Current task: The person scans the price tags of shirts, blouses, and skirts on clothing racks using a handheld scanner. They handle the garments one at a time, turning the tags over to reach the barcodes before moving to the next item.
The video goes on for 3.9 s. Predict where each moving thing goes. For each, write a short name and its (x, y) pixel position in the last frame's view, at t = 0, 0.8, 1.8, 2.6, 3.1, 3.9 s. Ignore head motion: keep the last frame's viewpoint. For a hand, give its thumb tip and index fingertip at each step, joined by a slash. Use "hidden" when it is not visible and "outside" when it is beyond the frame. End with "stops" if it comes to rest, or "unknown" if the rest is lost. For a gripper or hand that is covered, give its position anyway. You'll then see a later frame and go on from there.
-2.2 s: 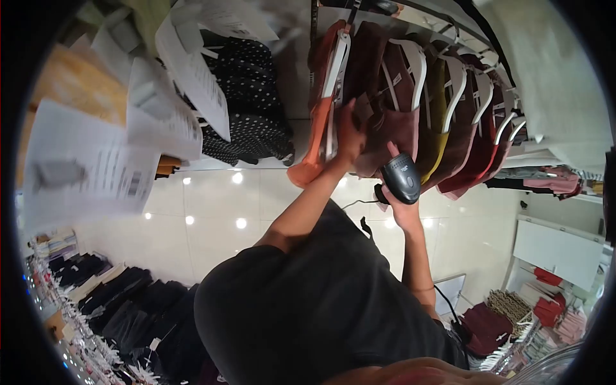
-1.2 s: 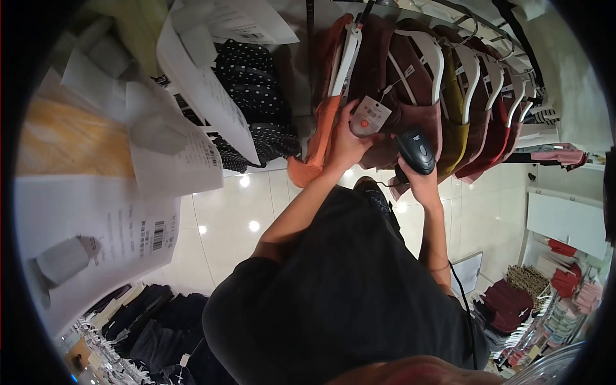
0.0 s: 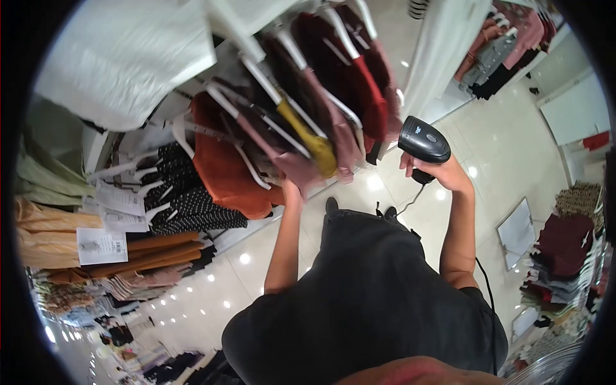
black handheld barcode scanner: (424, 141) (509, 145) (493, 58) (551, 96) (556, 86) (553, 64)
left hand: (285, 165)/(287, 158) (438, 116)/(446, 120) (461, 36)/(461, 39) (520, 52)/(518, 52) (515, 17)/(511, 13) (522, 19)/(520, 19)
right hand: (413, 163)/(406, 146) (502, 157)/(501, 156) (493, 66)/(493, 67) (549, 97)/(549, 98) (553, 88)/(553, 88) (553, 67)/(553, 68)

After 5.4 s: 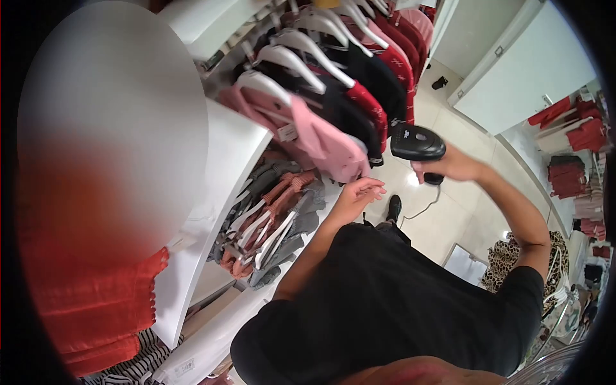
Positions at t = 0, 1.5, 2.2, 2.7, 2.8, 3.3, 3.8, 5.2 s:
black handheld barcode scanner: (418, 143) (463, 60) (453, 49) (468, 63) (469, 74) (481, 129) (453, 124) (327, 271)
pink collared shirt: (416, 23) (402, 19) (414, 33) (419, 38) (419, 38) (419, 38) (419, 38) hidden
left hand: (378, 191)/(383, 185) (423, 47)/(419, 45) (436, 68)/(428, 64) (462, 97)/(461, 97) (468, 110)/(467, 111) (465, 204)/(465, 208) (452, 201)/(453, 206) (352, 294)/(353, 295)
right hand: (414, 166)/(414, 163) (459, 69)/(458, 69) (459, 58)/(458, 58) (474, 73)/(473, 74) (475, 84)/(475, 86) (485, 141)/(484, 142) (457, 140)/(453, 141) (337, 280)/(339, 280)

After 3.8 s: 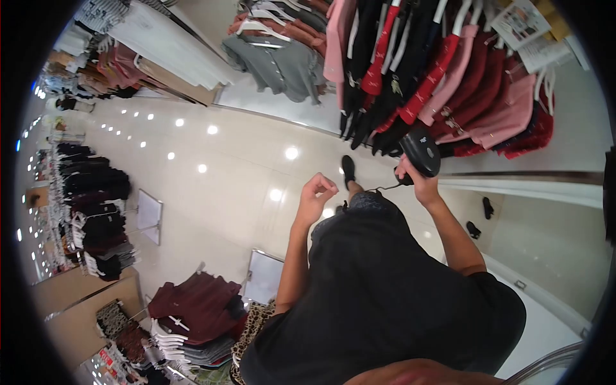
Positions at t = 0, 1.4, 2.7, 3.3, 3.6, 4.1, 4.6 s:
black handheld barcode scanner: (421, 153) (236, 65) (157, 38) (144, 56) (114, 73) (108, 87) (101, 88)
left hand: (334, 189)/(328, 190) (223, 110)/(221, 112) (148, 37)/(150, 35) (145, 73)/(148, 73) (124, 108)/(126, 107) (109, 119)/(111, 118) (102, 104)/(104, 103)
right hand: (403, 162)/(401, 158) (230, 78)/(231, 80) (152, 47)/(154, 44) (140, 66)/(141, 66) (112, 81)/(115, 80) (107, 94)/(108, 92) (100, 93)/(100, 92)

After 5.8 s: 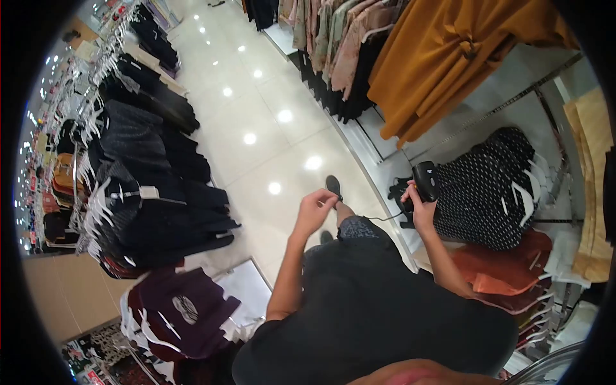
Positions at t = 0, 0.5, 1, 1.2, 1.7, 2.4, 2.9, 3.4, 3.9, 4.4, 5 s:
black handheld barcode scanner: (424, 182) (357, 74) (334, 44) (315, 30) (290, 6) outside outside outside outside (297, 1) (295, 7)
left hand: (335, 199)/(335, 198) (311, 105)/(309, 108) (290, 68)/(294, 70) (270, 58)/(275, 58) (240, 27)/(244, 25) outside outside outside outside outside outside
right hand: (408, 187)/(409, 182) (346, 80)/(347, 81) (322, 49)/(325, 48) (304, 34)/(306, 36) (279, 10)/(282, 10) outside outside outside outside outside (287, 5)/(299, 7)

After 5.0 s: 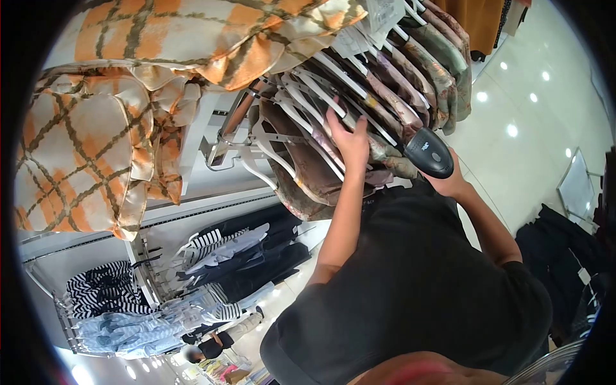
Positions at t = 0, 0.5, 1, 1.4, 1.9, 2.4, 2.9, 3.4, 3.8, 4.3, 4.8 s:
black handheld barcode scanner: (429, 154) (431, 148) (403, 205) (472, 228) (544, 250) (583, 186) hidden (551, 157) (540, 161) (549, 162) (515, 165)
green floral blouse on white hanger: (383, 152) (384, 156) (370, 145) (432, 254) (498, 279) (575, 211) (597, 163) (597, 153) (584, 141) (564, 137) (524, 134)
left hand: (363, 121)/(336, 100) (380, 163)/(366, 145) (409, 205)/(396, 189) (426, 270)/(422, 254) (495, 252)/(496, 231) (560, 181)/(556, 173) (591, 136)/(585, 130) (596, 117)/(591, 110) (573, 106)/(566, 99) (544, 145)/(535, 125) (492, 141)/(487, 118)
right hand: (419, 174)/(427, 147) (417, 170)/(414, 152) (402, 227)/(388, 184) (453, 249)/(448, 231) (531, 272)/(520, 240) (584, 208)/(580, 174) unknown

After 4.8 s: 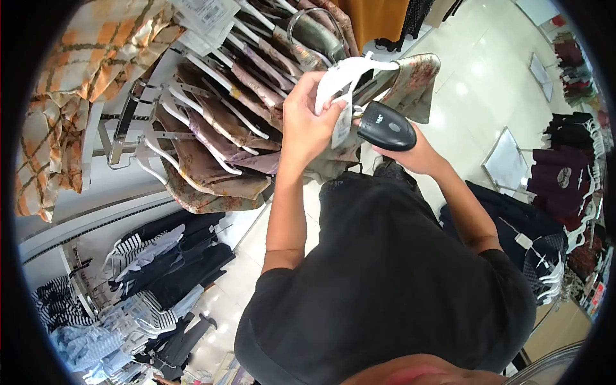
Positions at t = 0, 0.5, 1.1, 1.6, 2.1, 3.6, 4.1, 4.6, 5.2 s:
black handheld barcode scanner: (387, 127) (348, 159) (430, 194) (448, 242) (401, 278) (380, 199) (337, 165) (267, 139) (199, 82)
green floral blouse on white hanger: (390, 91) (366, 110) (390, 200) (416, 261) (424, 268) (315, 193) (289, 158) (240, 155) (229, 137)
beige floral blouse on white hanger: (231, 123) (231, 123) (231, 123) (231, 123) (231, 123) (231, 123) (217, 123) (214, 140) (212, 135)
left hand: (346, 103)/(337, 82) (322, 118)/(315, 97) (367, 199)/(370, 185) (396, 246)/(402, 235) (392, 263)/(395, 251) (239, 148)/(220, 138) (227, 134)/(208, 120) (214, 152)/(199, 136) (216, 151)/(195, 136)
right hand: (375, 151)/(370, 133) (347, 180)/(350, 176) (426, 205)/(425, 182) (445, 253)/(445, 237) (403, 290)/(403, 278) (373, 229)/(358, 208) (325, 192)/(318, 169) (256, 156)/(256, 140) (194, 102)/(202, 90)

